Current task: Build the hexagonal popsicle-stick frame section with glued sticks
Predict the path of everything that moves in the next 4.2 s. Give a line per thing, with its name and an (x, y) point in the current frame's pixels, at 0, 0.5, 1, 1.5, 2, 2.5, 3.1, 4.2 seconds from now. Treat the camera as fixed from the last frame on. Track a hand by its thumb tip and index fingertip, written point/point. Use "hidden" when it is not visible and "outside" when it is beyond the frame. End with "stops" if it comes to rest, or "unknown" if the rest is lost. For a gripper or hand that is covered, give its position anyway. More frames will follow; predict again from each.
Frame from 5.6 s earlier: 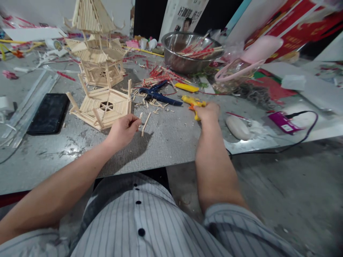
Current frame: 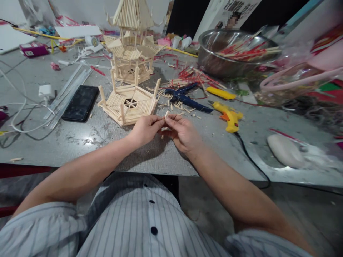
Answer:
tiny wooden stick piece: (166, 114) (188, 102) (179, 122) (175, 121) (173, 121) (174, 118) (176, 114) hidden
left hand: (166, 120)/(165, 129) (162, 128)/(162, 131) (154, 129)/(153, 128) (154, 129)/(153, 126) (156, 129)/(157, 127) (156, 129)/(153, 128) (156, 129)/(152, 127) (163, 126)/(159, 126)
right hand: (164, 118)/(167, 120) (182, 106)/(187, 109) (181, 123)/(180, 124) (178, 123)/(176, 124) (174, 124)/(173, 123) (176, 122)/(174, 119) (180, 118)/(179, 115) (169, 125)/(165, 126)

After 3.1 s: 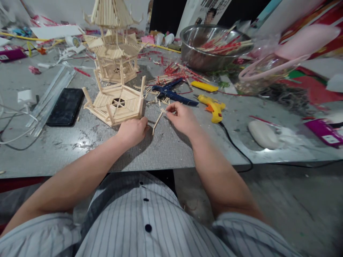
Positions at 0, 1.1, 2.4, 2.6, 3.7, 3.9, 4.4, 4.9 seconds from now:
short wooden stick: (158, 121) (154, 126) (147, 102) stops
left hand: (146, 127)/(143, 126) (150, 123)/(148, 124) (124, 107)/(125, 109) stops
right hand: (167, 114)/(166, 111) (158, 122)/(155, 124) (141, 110)/(141, 112) stops

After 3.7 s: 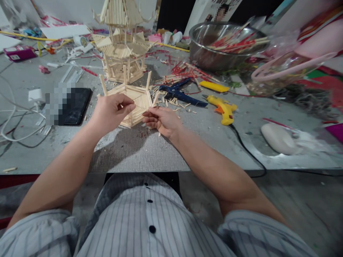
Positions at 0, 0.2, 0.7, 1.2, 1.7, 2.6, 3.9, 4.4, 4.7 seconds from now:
short wooden stick: (155, 101) (156, 101) (155, 100) (155, 100) (162, 116) (168, 113) (170, 126) (144, 99) (149, 101)
red and clear chopstick wrapper: hidden hidden hidden hidden hidden hidden (193, 65) (139, 59) (132, 81)
long wooden chopstick: hidden hidden hidden hidden hidden hidden (206, 69) (132, 44) (129, 67)
left hand: (132, 107)/(133, 108) (132, 107)/(132, 108) (131, 107)/(132, 108) (132, 107)/(132, 107) (127, 105)/(130, 103) (165, 125)/(164, 130) (165, 131)/(166, 133) (150, 108)/(157, 97) (156, 107)/(155, 119)
right hand: (149, 109)/(148, 111) (149, 109)/(148, 111) (149, 109)/(149, 112) (149, 110)/(150, 112) (163, 112)/(167, 116) (165, 115)/(170, 116) (218, 69)/(210, 66) (168, 102)/(167, 100) (158, 126)/(154, 126)

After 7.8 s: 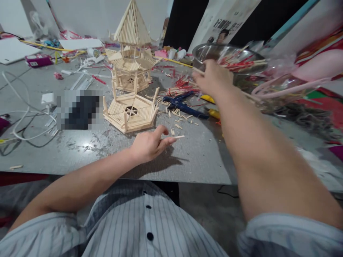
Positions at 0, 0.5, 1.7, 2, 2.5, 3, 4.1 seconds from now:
short wooden stick: (176, 137) (166, 138) stops
long wooden chopstick: (200, 72) hidden (162, 120) (162, 119) stops
long wooden chopstick: (244, 94) hidden (189, 138) (187, 137) stops
left hand: (173, 138)/(165, 135) (162, 136)/(159, 138) (163, 145)/(162, 145) (163, 146)/(162, 143) (164, 146)/(161, 143) (160, 142)/(159, 142) (148, 121)/(147, 123)

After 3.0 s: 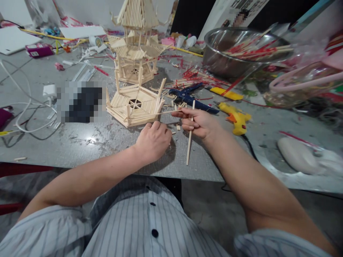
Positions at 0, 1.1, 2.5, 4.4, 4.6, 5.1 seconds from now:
long wooden chopstick: (167, 112) (169, 111) (177, 108) (201, 105) (204, 104) (210, 105)
long wooden chopstick: (191, 132) (191, 131) (203, 128) (210, 115) (210, 115) hidden
dark blue cutting pliers: (189, 96) (189, 96) (189, 96) (299, 32) (333, 44) (243, 66)
left hand: (165, 137)/(163, 137) (152, 115)/(150, 117) (154, 114)/(152, 117) (168, 118)/(169, 121) stops
right hand: (180, 110)/(180, 111) (180, 108)/(180, 110) (210, 85)/(195, 96) (237, 77)/(222, 79) (261, 71)/(239, 82) (217, 112)/(209, 96)

